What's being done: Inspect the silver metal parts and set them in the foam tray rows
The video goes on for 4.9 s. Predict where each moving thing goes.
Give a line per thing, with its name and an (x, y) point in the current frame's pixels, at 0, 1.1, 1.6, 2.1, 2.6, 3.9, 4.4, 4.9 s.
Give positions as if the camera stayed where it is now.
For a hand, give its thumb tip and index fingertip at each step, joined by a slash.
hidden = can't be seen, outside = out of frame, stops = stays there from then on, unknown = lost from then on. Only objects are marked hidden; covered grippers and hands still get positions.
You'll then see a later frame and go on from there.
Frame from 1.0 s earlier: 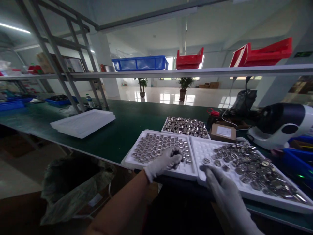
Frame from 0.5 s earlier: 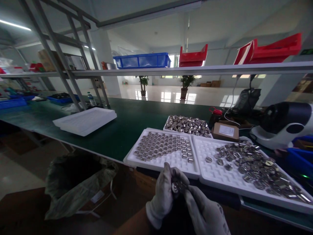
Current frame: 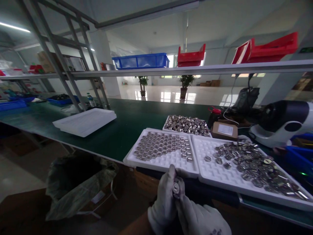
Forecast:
silver metal cap: (176, 189) (174, 185) (222, 151) hidden hidden hidden hidden hidden
silver metal cap: (189, 159) (189, 159) (185, 156) (181, 153) (177, 184) (175, 188) (222, 167) hidden
left hand: (171, 166)/(185, 176) (166, 166)/(179, 177) (185, 158)/(188, 154) (188, 156)/(187, 157) (168, 160)/(182, 177) (165, 165)/(179, 185) (191, 159)/(193, 152) (193, 162)/(196, 155)
right hand: (184, 201)/(181, 192) (177, 197)/(174, 188) (216, 148)/(218, 150) (212, 159)/(208, 158) (183, 192)/(177, 188) (177, 199)/(175, 193) (219, 168)/(221, 165) (211, 175)/(208, 171)

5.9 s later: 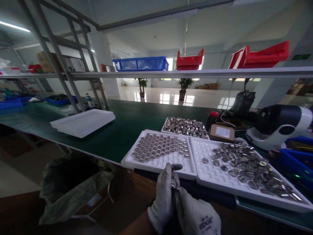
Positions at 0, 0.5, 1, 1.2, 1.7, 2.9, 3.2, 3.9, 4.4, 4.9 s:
silver metal cap: (174, 185) (177, 185) (173, 192) (196, 182) (234, 165) hidden hidden hidden hidden hidden
silver metal cap: (186, 155) (186, 155) (186, 155) (186, 155) (186, 155) (176, 189) (176, 184) (177, 192) (189, 187) (247, 158)
silver metal cap: hidden hidden hidden hidden hidden (187, 156) (187, 156) (187, 156) (187, 156) (184, 166)
left hand: (169, 163)/(179, 168) (172, 163)/(189, 181) (167, 170)/(178, 191) (179, 167)/(192, 177) (184, 153)/(185, 147) (170, 164)/(183, 183) (175, 164)/(183, 162) (167, 167)/(183, 188) (188, 164)/(199, 174) (193, 159)/(193, 154)
right hand: (180, 196)/(177, 190) (185, 192)/(178, 181) (179, 205)/(175, 200) (185, 196)/(181, 180) (233, 163)/(236, 161) unknown

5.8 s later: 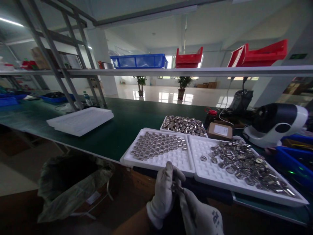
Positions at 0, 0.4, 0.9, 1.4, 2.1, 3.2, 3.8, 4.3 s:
silver metal cap: (174, 187) (175, 180) (175, 185) (171, 191) (232, 151) hidden hidden hidden
silver metal cap: (184, 149) (184, 149) (184, 149) (184, 149) (183, 146) (177, 184) (180, 185) (178, 188)
left hand: (167, 162)/(181, 179) (173, 163)/(180, 161) (167, 162)/(183, 179) unknown
right hand: (183, 198)/(177, 192) (182, 189)/(179, 178) (186, 190)/(180, 188) (175, 199)/(171, 197) (228, 152)/(230, 147) (182, 197)/(178, 194) (188, 191)/(181, 194) (185, 199)/(180, 195)

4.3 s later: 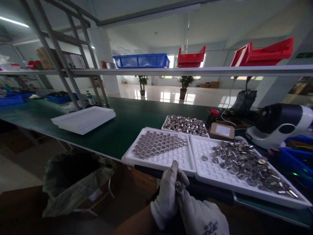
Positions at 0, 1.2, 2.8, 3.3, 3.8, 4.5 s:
silver metal cap: (179, 187) (173, 190) hidden hidden hidden hidden
silver metal cap: hidden hidden (140, 153) (142, 153) (150, 150) (175, 190)
left hand: (171, 160)/(183, 181) (165, 166)/(178, 184) (137, 157)/(144, 159) (139, 158)/(145, 162) (149, 149)/(151, 149) (169, 167)/(182, 188)
right hand: (185, 197)/(180, 193) (177, 199)/(171, 194) unknown

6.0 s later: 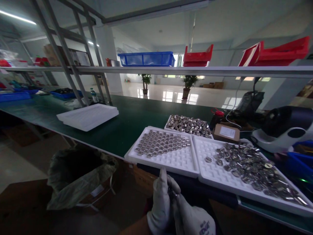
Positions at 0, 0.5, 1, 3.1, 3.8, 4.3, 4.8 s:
silver metal cap: (172, 194) (185, 173) (208, 159) hidden hidden hidden hidden
silver metal cap: hidden hidden (138, 149) (170, 186) (169, 189) (172, 185) (218, 156)
left hand: (162, 170)/(175, 190) (178, 168)/(181, 164) (137, 153)/(142, 147) (168, 167)/(179, 171) (161, 167)/(177, 184) (165, 169)/(180, 177) (144, 152)/(147, 148)
right hand: (174, 203)/(171, 198) (188, 173)/(185, 169) (211, 163)/(213, 158) (176, 197)/(175, 189) (178, 194)/(171, 195) (173, 193)/(170, 180) (218, 153)/(221, 151)

